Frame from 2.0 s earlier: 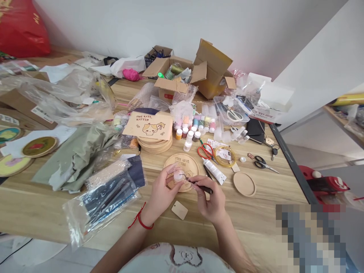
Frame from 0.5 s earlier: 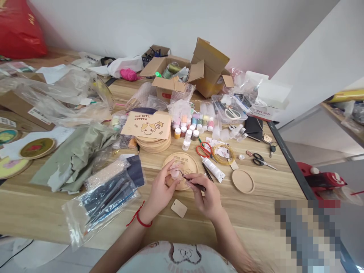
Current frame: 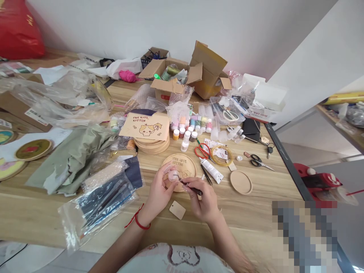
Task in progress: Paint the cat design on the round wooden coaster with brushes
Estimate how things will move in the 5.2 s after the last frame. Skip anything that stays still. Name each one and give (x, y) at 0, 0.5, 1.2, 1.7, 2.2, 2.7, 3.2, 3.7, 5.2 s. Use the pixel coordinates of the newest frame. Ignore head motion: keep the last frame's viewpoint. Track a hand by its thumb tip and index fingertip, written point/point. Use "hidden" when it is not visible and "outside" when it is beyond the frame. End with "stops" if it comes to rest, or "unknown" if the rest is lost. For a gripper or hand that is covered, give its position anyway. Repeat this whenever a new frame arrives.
palette knife with dark brown handle: (191, 187) (190, 187) (191, 183) (191, 183) (190, 180) (190, 180) (191, 177) (191, 178) (190, 172)
right hand: (188, 190)/(186, 189) (188, 190)/(186, 188) (189, 187)/(190, 184) (188, 186)/(187, 184) (188, 184)/(188, 181) (189, 181)/(190, 178) (189, 181)/(191, 177) (190, 179)/(191, 176) (195, 169)/(198, 171)

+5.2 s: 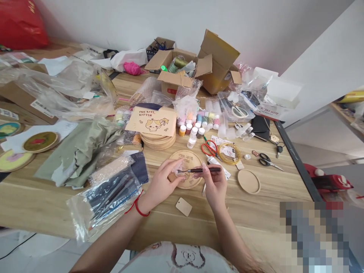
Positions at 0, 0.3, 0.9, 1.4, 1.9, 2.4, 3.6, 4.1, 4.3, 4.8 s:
small clear cup of pale paint: (178, 171) (177, 170) (177, 170) (175, 168) (174, 168) (175, 168) (162, 161) stops
palette knife with dark brown handle: (198, 170) (198, 170) (198, 169) (202, 168) (197, 172) (197, 172) (211, 174) stops
left hand: (182, 176)/(184, 160) (182, 176)/(182, 160) (182, 175)/(182, 160) (180, 173)/(178, 159) (179, 174)/(179, 160) (179, 173)/(179, 160) (167, 164)/(158, 150) (167, 163)/(155, 150) (167, 164)/(150, 148) (160, 160)/(147, 149)
right hand: (204, 167)/(207, 169) (205, 167)/(207, 169) (205, 167)/(206, 168) (210, 166)/(211, 168) (204, 170)/(205, 170) (203, 170)/(205, 171) (219, 171)/(216, 172) (218, 171)/(216, 172) (218, 171)/(216, 172) (219, 167)/(213, 164)

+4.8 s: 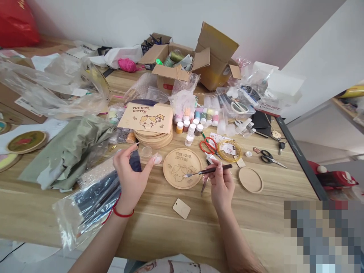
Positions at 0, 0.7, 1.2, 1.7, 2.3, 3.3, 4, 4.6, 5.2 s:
palette knife with dark brown handle: (209, 170) (192, 166) (179, 154) (176, 156) (175, 154) (181, 157) (182, 158) (184, 160) (185, 160)
silver metal tweezers: (204, 184) (204, 184) (208, 179) (209, 189) (211, 182) (196, 170) (197, 171) stops
left hand: (155, 159)/(140, 147) (198, 171)/(195, 174) (187, 158)/(184, 159) (184, 158)/(180, 162) (182, 157)/(178, 159) (185, 162)/(181, 162) (187, 163)/(183, 161) (189, 165)/(184, 164) (189, 166)/(184, 165)
right hand: (219, 165)/(212, 162) (203, 153)/(197, 158) (209, 181)/(211, 175) (211, 184)/(211, 182) (212, 175)/(212, 171) (202, 170)/(205, 169) (199, 172)/(202, 172) stops

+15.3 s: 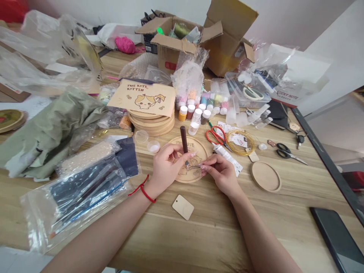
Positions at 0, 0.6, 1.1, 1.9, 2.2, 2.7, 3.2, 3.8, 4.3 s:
silver metal tweezers: (198, 167) (204, 160) (204, 160) (192, 168) stops
right hand: (202, 166)/(205, 167) (210, 160)/(211, 158) (209, 161)/(207, 158) (196, 169)/(196, 168) (196, 169)/(196, 168) (193, 169)/(192, 167) (192, 170)/(191, 169) stops

